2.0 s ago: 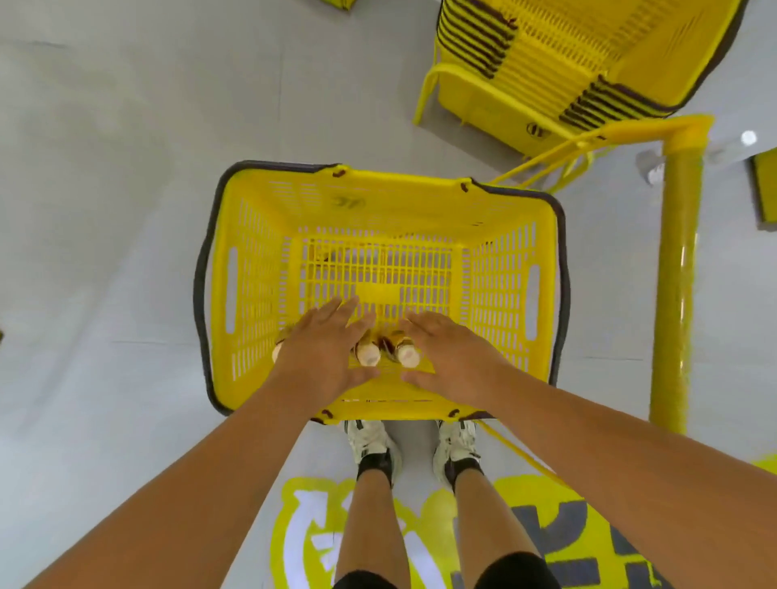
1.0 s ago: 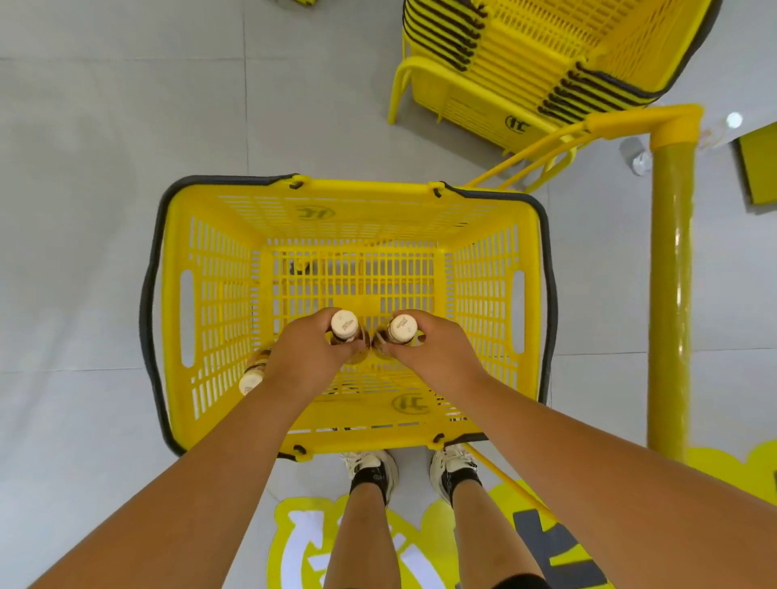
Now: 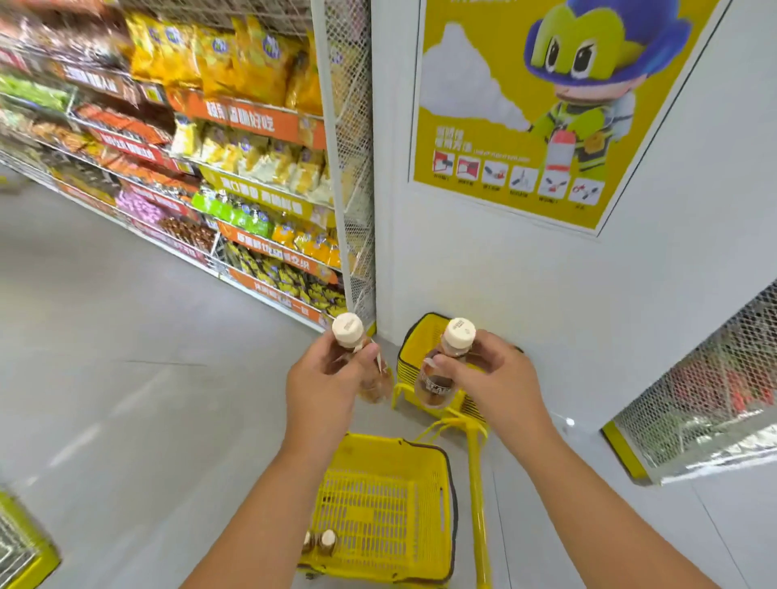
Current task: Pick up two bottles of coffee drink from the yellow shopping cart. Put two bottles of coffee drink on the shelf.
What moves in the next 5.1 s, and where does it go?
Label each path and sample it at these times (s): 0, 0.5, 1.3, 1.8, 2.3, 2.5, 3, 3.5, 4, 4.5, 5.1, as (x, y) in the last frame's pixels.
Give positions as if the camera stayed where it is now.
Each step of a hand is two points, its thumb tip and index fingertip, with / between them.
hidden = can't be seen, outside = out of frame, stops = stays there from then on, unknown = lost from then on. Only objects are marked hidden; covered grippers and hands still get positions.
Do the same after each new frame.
Nescafé coffee bottle: (363, 361) (294, 306) hidden hidden hidden hidden hidden hidden hidden hidden hidden
Nescafé coffee bottle: (443, 364) (416, 290) hidden hidden hidden hidden hidden hidden hidden hidden hidden
left hand: (373, 355)/(367, 339) (303, 277)/(289, 241) unknown
right hand: (434, 365)/(443, 341) (392, 266)/(397, 238) unknown

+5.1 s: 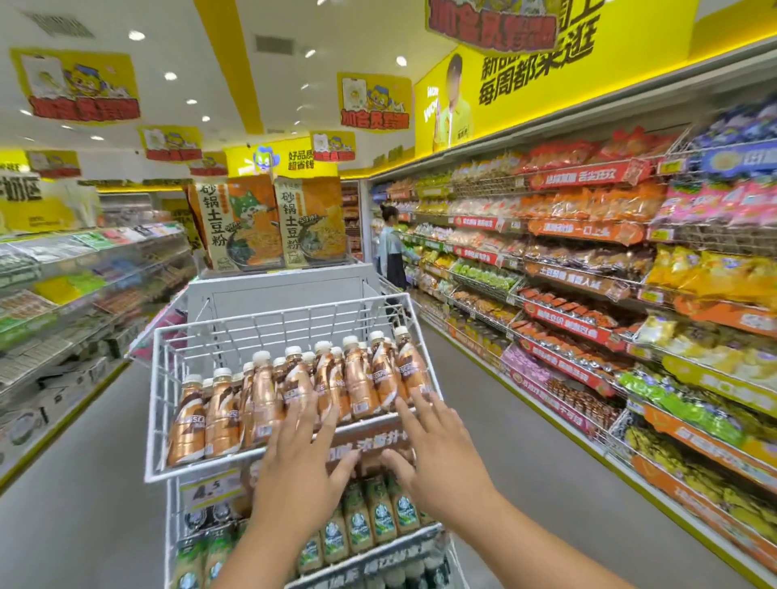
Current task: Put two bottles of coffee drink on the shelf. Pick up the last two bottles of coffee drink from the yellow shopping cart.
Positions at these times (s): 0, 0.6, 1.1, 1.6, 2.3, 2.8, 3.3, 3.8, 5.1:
left hand: (363, 447)/(340, 396) outside/(587, 532) outside unknown
right hand: (390, 447)/(405, 394) outside/(714, 552) outside unknown

